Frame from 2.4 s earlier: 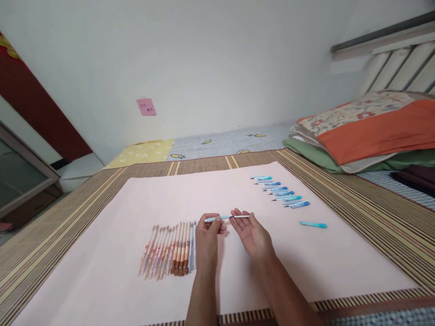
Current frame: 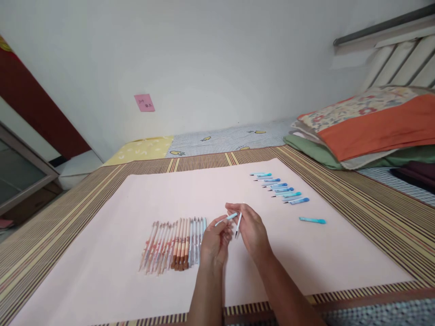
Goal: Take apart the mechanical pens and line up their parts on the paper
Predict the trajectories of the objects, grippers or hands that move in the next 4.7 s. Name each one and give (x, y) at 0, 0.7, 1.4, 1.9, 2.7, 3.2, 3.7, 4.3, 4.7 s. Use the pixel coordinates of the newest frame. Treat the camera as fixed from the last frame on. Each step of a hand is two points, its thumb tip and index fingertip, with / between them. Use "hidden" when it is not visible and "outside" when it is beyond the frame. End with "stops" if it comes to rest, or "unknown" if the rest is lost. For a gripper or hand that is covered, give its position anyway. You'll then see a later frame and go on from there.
turquoise pen rear barrel: (313, 220) (313, 220) (313, 220) (313, 220) (313, 220) (313, 220) (313, 220) (312, 208) (305, 201)
pale blue pen front barrel: (226, 219) (224, 217) (237, 217) (327, 205) (319, 209) (312, 204) (311, 203) (303, 200) (303, 200)
white pen refill: (239, 224) (244, 219) (244, 213) (326, 206) (320, 210) (311, 205) (311, 205) (302, 201) (302, 201)
left hand: (228, 219)/(226, 218) (222, 215)/(225, 217) (233, 216)/(233, 216) (235, 215)/(238, 215) (236, 215)/(237, 216) stops
right hand: (242, 204)/(232, 206) (251, 200)/(241, 202) (237, 210)/(237, 211) (316, 200)/(322, 200) (314, 212)/(308, 209) (307, 206)/(305, 204) (309, 205)/(307, 205) (315, 209)/(310, 211) unknown

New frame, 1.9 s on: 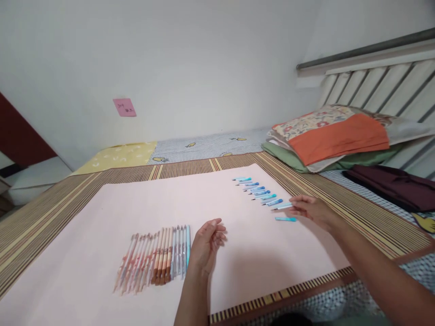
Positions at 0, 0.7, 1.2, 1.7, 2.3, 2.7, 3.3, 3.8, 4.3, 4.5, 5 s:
turquoise pen rear barrel: (285, 219) (285, 219) (285, 219) (285, 219) (282, 210) (271, 204) stops
pale blue pen front barrel: (284, 206) (285, 210) (279, 206) (277, 206) (270, 203) stops
white pen refill: (282, 208) (284, 211) (278, 207) (277, 207) (269, 204) stops
right hand: (288, 202)/(293, 201) (288, 212)/(283, 210) (282, 208)/(281, 205) (283, 206)/(282, 206) (288, 210)/(284, 212) unknown

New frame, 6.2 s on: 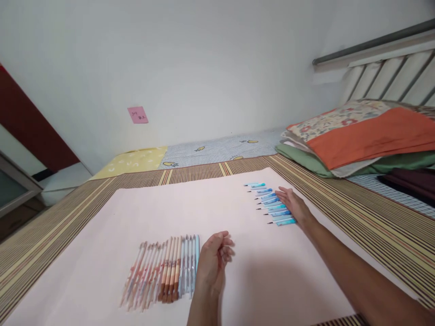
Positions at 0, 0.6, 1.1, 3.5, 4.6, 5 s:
turquoise pen rear barrel: hidden (197, 268) (197, 268) (238, 236) (237, 223) (236, 224)
pale blue pen front barrel: (198, 246) (198, 246) (198, 246) (219, 244) (215, 237) (215, 239)
left hand: (224, 232)/(227, 234) (225, 231)/(228, 234) (223, 231)/(227, 234) (174, 317)/(180, 314) (218, 236)/(217, 238) (204, 230)/(217, 244)
right hand: (288, 187)/(278, 187) (279, 181)/(272, 182) (284, 182)/(274, 186) (235, 232)/(238, 235) (226, 224)/(224, 230) (224, 227)/(223, 231)

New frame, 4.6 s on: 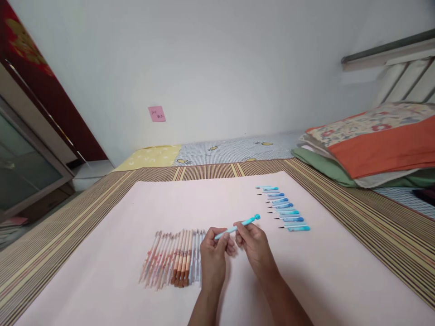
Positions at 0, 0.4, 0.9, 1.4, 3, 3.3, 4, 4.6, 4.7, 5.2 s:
turquoise pen rear barrel: (248, 222) (247, 222) (246, 222) (247, 223) (293, 228) (299, 232) (313, 242) stops
pale blue pen front barrel: (226, 233) (226, 235) (225, 233) (225, 232) (206, 227) (208, 225) (208, 224) (209, 224) (209, 223) (225, 228)
white pen refill: hidden hidden hidden hidden (214, 220) (215, 218) (215, 218) (216, 217) (216, 217) (234, 223)
left hand: (228, 232)/(227, 234) (216, 225)/(227, 240) (219, 225)/(228, 233) (224, 228)/(223, 229) (202, 225)/(206, 230) (204, 224)/(207, 230) (204, 224)/(207, 228) (203, 223)/(205, 228) (203, 224)/(205, 228) (219, 228)/(219, 230)
right hand: (237, 222)/(234, 228) (235, 225)/(233, 228) (234, 222)/(235, 232) (235, 222)/(235, 228) (288, 219)/(278, 225) unknown

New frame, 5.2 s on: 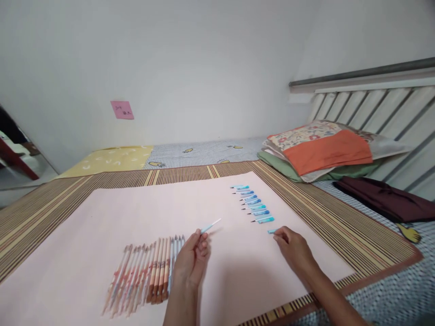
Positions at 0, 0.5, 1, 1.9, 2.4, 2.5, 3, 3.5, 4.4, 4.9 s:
pale blue pen front barrel: (205, 230) (207, 229) (208, 232) (195, 233) (190, 236) (190, 236) (197, 230) (214, 228) (202, 239) (189, 229)
white pen refill: (213, 224) (216, 224) (221, 226) (233, 221) (231, 222) (231, 222) (230, 224) (218, 240) (238, 227) (218, 239)
left hand: (199, 231)/(199, 233) (201, 232)/(202, 233) (211, 232)/(207, 230) (192, 225)/(197, 238) (188, 225)/(190, 243) (187, 225)/(189, 243) (192, 223)/(196, 236) (207, 226)/(210, 234) (204, 241)/(202, 236) (188, 225)/(188, 227)
right hand: (276, 236)/(277, 240) (284, 237)/(283, 235) (224, 225)/(221, 224) (236, 216)/(233, 218) (236, 217)/(233, 218) (236, 217)/(233, 218) (235, 218)/(232, 219) (216, 228)/(214, 224) (239, 217)/(239, 219) (215, 238)/(214, 246)

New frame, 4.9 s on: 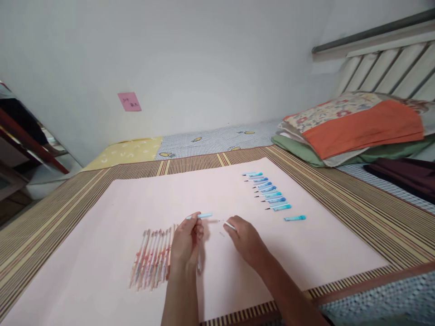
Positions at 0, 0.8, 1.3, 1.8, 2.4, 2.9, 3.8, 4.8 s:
pale blue pen front barrel: (201, 216) (211, 217) (219, 218) (221, 218) (224, 216) (225, 217) (283, 208) (289, 211)
white pen refill: (230, 225) (243, 217) (245, 218) (247, 212) (235, 216) (233, 216) (282, 210) (288, 213)
left hand: (199, 213)/(200, 214) (205, 216)/(207, 217) (211, 218)/(214, 219) (215, 219)/(216, 220) (217, 217)/(220, 216) (224, 217)/(224, 218) (229, 218)/(232, 219) (224, 220)/(229, 219)
right hand: (228, 225)/(227, 232) (230, 218)/(229, 220) (232, 216)/(229, 217) (240, 208)/(232, 210) (237, 206)/(231, 209) (235, 212)/(232, 209) (287, 209)/(283, 210) (298, 212)/(295, 212)

